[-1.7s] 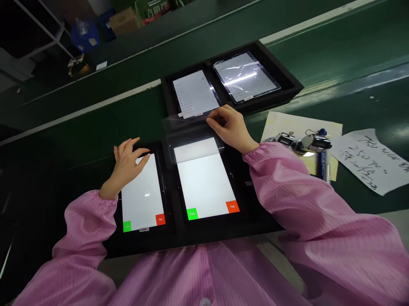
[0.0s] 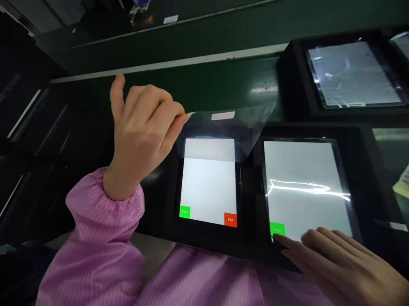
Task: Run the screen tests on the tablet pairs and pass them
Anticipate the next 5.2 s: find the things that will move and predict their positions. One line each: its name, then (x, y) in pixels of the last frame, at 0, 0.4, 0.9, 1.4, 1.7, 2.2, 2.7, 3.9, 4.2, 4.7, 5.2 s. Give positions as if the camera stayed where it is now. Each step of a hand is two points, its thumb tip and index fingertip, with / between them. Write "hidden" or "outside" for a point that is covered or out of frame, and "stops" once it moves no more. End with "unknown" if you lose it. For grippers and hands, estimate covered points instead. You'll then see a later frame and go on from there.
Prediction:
clear protective film: (224, 132) (192, 129) (212, 183) (204, 254) (204, 275) (209, 186) stops
left hand: (185, 116)/(176, 118) (145, 139)/(144, 142) (204, 246)/(191, 220) (202, 301)/(198, 279) outside/(197, 284) (198, 151)/(195, 148) (170, 222)/(177, 206) (204, 135)/(200, 134) (204, 136)/(200, 137) (202, 138)/(203, 141) (202, 138)/(205, 140)

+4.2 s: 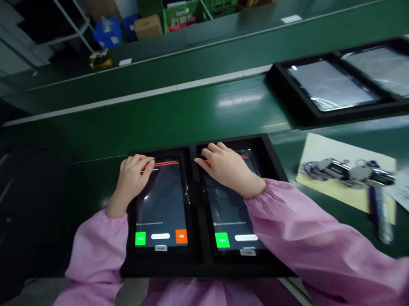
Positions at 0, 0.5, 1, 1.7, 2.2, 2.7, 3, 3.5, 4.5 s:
left hand: (152, 162)/(154, 161) (152, 163)/(158, 164) (152, 163)/(158, 163) (130, 225)/(133, 213) (133, 258)/(138, 242) (125, 254)/(128, 236) (129, 241)/(130, 223) (140, 211)/(140, 194) (144, 171)/(145, 161)
right hand: (196, 158)/(204, 159) (199, 158)/(206, 160) (199, 157)/(206, 159) (249, 235)/(237, 223) (248, 253)/(237, 244) (237, 258)/(225, 242) (247, 243)/(237, 231) (256, 244)/(243, 228) (225, 191)/(217, 178)

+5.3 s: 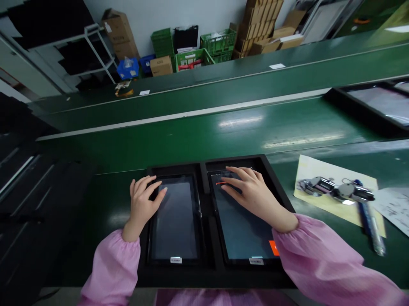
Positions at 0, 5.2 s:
left hand: (163, 188)/(161, 184) (153, 180)/(147, 166)
right hand: (224, 185)/(221, 181) (293, 190)/(273, 180)

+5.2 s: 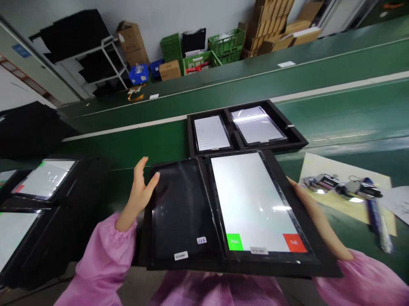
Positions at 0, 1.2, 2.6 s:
large clear protective film: (254, 202) (254, 202) (249, 143)
left hand: (160, 173)/(155, 162) (196, 166)/(196, 163) (197, 165)/(197, 162)
right hand: (291, 184)/(273, 175) (359, 199)/(364, 176) (244, 103)/(246, 106)

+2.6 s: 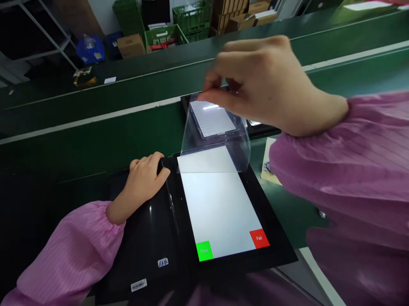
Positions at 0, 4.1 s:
large clear protective film: (215, 136) (216, 203)
left hand: (163, 166)/(164, 161) (161, 166)/(172, 154)
right hand: (201, 89)/(206, 93) (240, 240)/(237, 209)

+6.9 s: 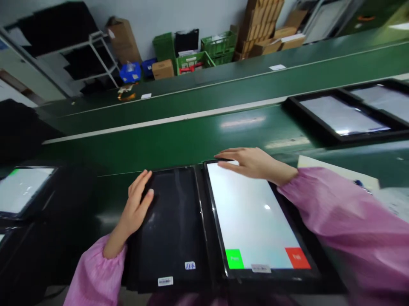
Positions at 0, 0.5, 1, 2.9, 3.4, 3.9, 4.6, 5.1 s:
large clear protective film: (254, 214) (252, 206) stops
left hand: (150, 190)/(151, 175) (140, 176)/(146, 173) (136, 187)/(140, 175) unknown
right hand: (219, 165)/(213, 158) (279, 291)/(253, 257) (284, 247)/(262, 219) (269, 157)/(256, 158) (268, 157)/(256, 159) (291, 161)/(276, 156) (216, 181)/(216, 173) (222, 183)/(221, 172)

